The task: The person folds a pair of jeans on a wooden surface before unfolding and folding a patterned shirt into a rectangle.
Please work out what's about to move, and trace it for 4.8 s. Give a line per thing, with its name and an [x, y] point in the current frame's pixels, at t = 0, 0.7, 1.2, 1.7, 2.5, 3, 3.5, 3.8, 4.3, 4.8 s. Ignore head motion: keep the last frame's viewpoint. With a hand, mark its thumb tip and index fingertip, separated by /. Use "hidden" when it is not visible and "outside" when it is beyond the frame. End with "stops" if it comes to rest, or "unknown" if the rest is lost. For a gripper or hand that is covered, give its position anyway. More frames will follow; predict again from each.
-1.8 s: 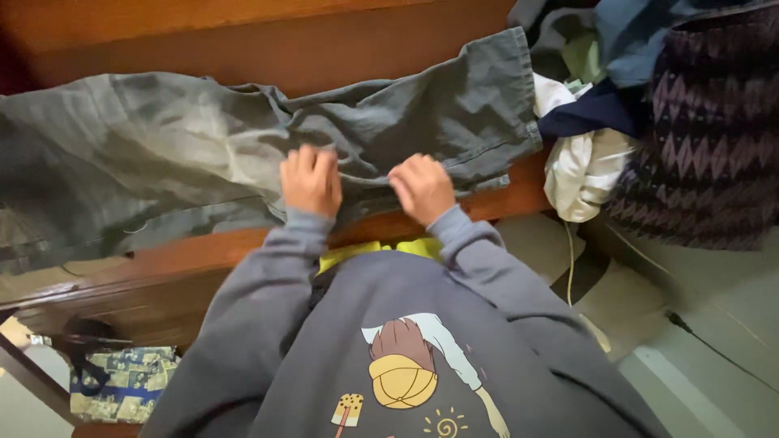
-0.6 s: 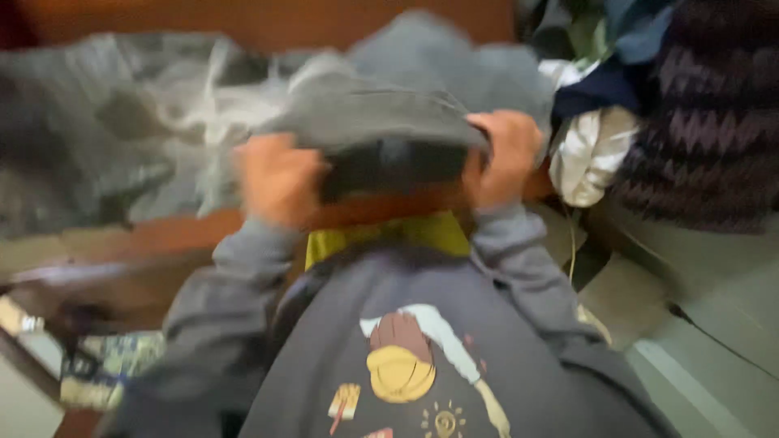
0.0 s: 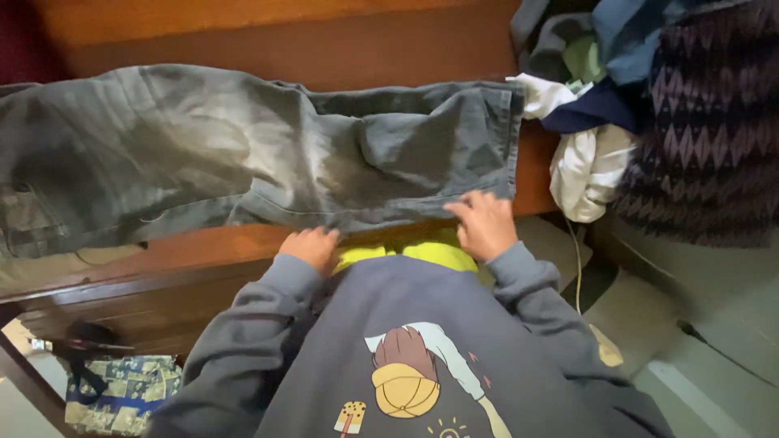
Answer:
faded grey jeans: [250, 148] [232, 146] [255, 157] [282, 142] [303, 137] [268, 156] [285, 160] [299, 164] [352, 168] [347, 174]
left hand: [335, 248]/[333, 229] [301, 117]/[292, 117] [395, 120]/[396, 98] [486, 117]/[458, 104] [492, 139]/[478, 112] [160, 162]/[98, 127] [380, 175]/[389, 136] [343, 190]/[320, 155] [471, 233]/[481, 181] [523, 218]/[527, 206]
right hand: [468, 217]/[453, 199] [449, 109]/[458, 114] [474, 161]/[470, 150] [486, 198]/[487, 197] [484, 190]/[499, 186] [439, 185]/[438, 171] [438, 185]/[451, 146] [449, 177]/[463, 137] [496, 188]/[512, 148] [563, 162]/[589, 120]

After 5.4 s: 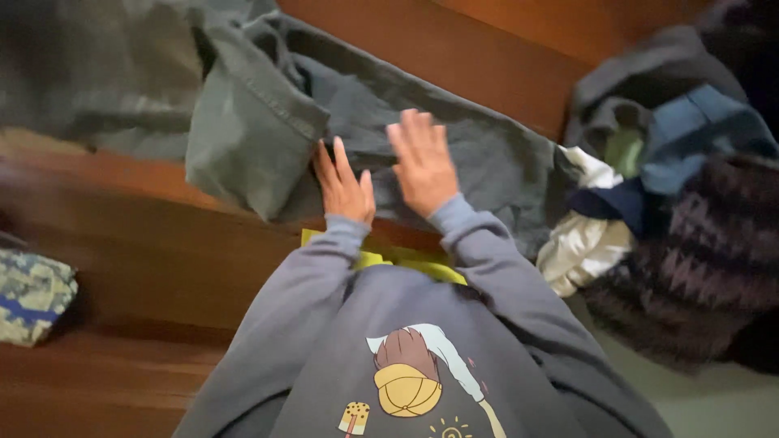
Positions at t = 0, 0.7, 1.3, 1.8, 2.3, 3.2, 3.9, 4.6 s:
faded grey jeans: [274, 103] [214, 63] [181, 50] [190, 44] [178, 21] [200, 26] [202, 8] [257, 58]
left hand: [369, 173]/[336, 142] [303, 115]/[255, 70] [297, 125]/[253, 81] [283, 95]/[280, 68] [238, 2]/outside [152, 7]/outside [284, 17]/outside [281, 35]/outside
right hand: [402, 164]/[402, 122] [283, 21]/outside [262, 26]/[239, 1] [311, 24]/outside [273, 51]/[253, 5] [248, 43]/[234, 26] [328, 14]/outside [365, 57]/[360, 26]

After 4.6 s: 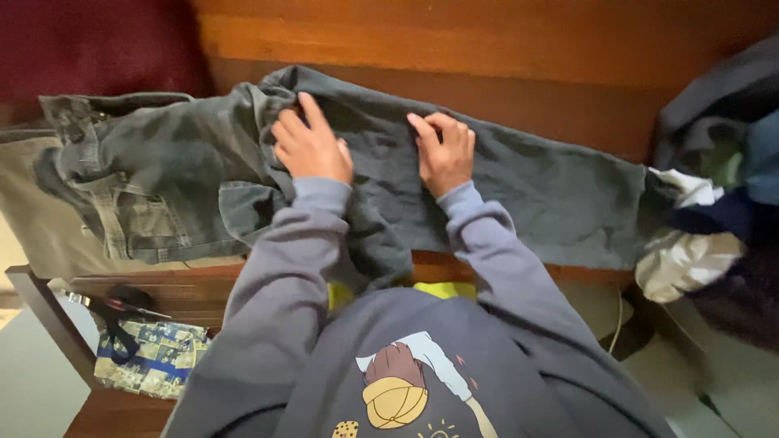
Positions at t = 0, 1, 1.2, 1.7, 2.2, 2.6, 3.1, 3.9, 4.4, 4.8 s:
faded grey jeans: [329, 170] [459, 159] [469, 165] [454, 181] [421, 182] [361, 165] [305, 167] [308, 142] [378, 160] [383, 162]
left hand: [342, 143]/[303, 96] [547, 191]/[566, 141] [539, 183]/[547, 129] [492, 187]/[477, 142] [578, 206]/[600, 169] [513, 185]/[513, 138] [359, 226]/[292, 197] [390, 193]/[365, 162] [499, 178]/[496, 149] [456, 250]/[470, 223]
right hand: [414, 140]/[405, 120] [589, 199]/[616, 170] [591, 206]/[626, 177] [622, 175]/[671, 144] [591, 191]/[619, 154] [559, 187]/[571, 151] [387, 193]/[378, 183] [580, 116]/[586, 102] [544, 159]/[550, 146] [598, 238]/[577, 225]

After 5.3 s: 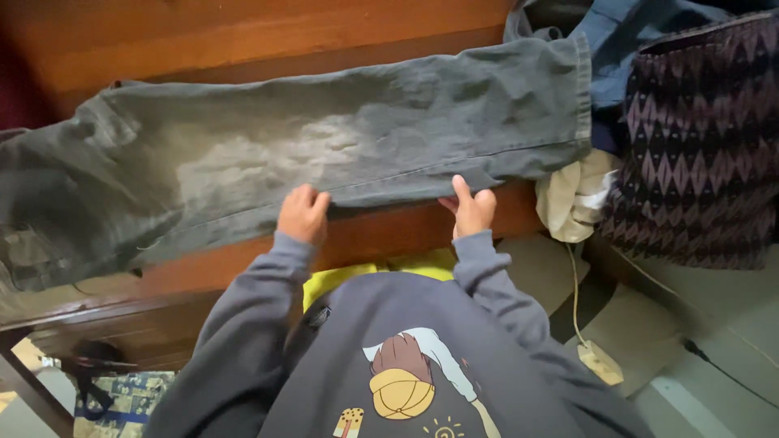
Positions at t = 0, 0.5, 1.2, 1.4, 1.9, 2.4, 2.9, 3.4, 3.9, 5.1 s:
faded grey jeans: [274, 156] [274, 156] [253, 172] [255, 170] [259, 183] [260, 168] [267, 167] [245, 170] [263, 167] [260, 189]
left hand: [323, 211]/[326, 202] [313, 213]/[315, 208] [365, 191]/[370, 168] [348, 192]/[349, 145] [400, 174]/[408, 140] [427, 123]/[440, 95] [450, 132]/[446, 115] [424, 125]/[428, 110] [443, 115]/[458, 94] [517, 192]/[504, 148]
right hand: [455, 182]/[456, 188] [463, 190]/[468, 197] [463, 205]/[512, 186] [424, 172]/[438, 135] [411, 162]/[415, 127] [484, 178]/[490, 156] [482, 189]/[509, 175] [463, 195]/[472, 190] [460, 193]/[485, 178] [483, 237]/[527, 176]

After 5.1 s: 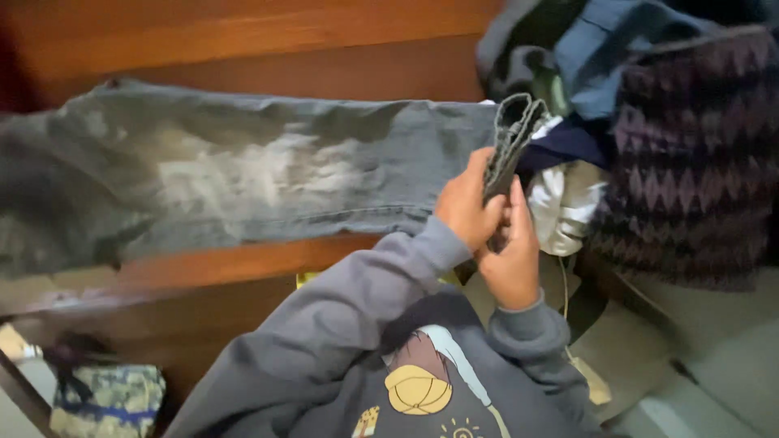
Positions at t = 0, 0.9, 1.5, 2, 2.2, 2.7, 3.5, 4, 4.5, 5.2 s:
faded grey jeans: [250, 170] [211, 152] [203, 155] [234, 153] [248, 147] [261, 142] [284, 149] [259, 157] [263, 159] [254, 165]
left hand: [505, 192]/[495, 148] [144, 178]/[129, 159] [77, 208]/[94, 199] [134, 208]/[144, 204] [174, 216]/[190, 209] [234, 215]/[249, 203] [279, 216]/[309, 215] [193, 219]/[150, 187] [211, 208]/[174, 174] [233, 190]/[200, 146]
right hand: [468, 235]/[515, 178] [252, 162]/[235, 125] [167, 174]/[134, 151] [66, 117]/[8, 89] [93, 114]/[69, 88] [147, 114]/[172, 96] [176, 142]/[185, 107] [175, 170]/[137, 150] [232, 116]/[202, 75] [273, 221]/[253, 180]

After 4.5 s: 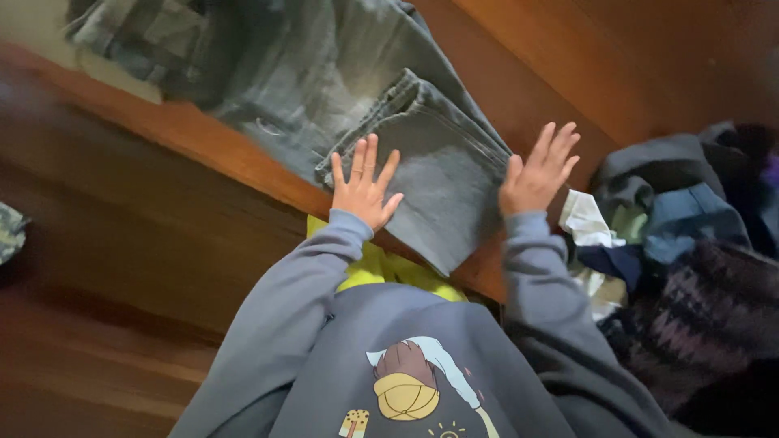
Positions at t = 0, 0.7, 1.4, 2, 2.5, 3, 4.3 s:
faded grey jeans: [335, 103] [318, 100] [307, 91] [354, 113] stops
left hand: [403, 201]/[400, 157] [427, 197]/[441, 155] [397, 173]/[398, 130] [396, 164]/[401, 120] [442, 210]/[447, 168] [489, 220]/[507, 191] [448, 272]/[482, 236]
right hand: [497, 167]/[517, 135] [440, 241]/[454, 205] [420, 222]/[427, 193] [449, 205]/[477, 174] [467, 239]/[488, 209] [482, 237]/[511, 216] [475, 251]/[499, 232]

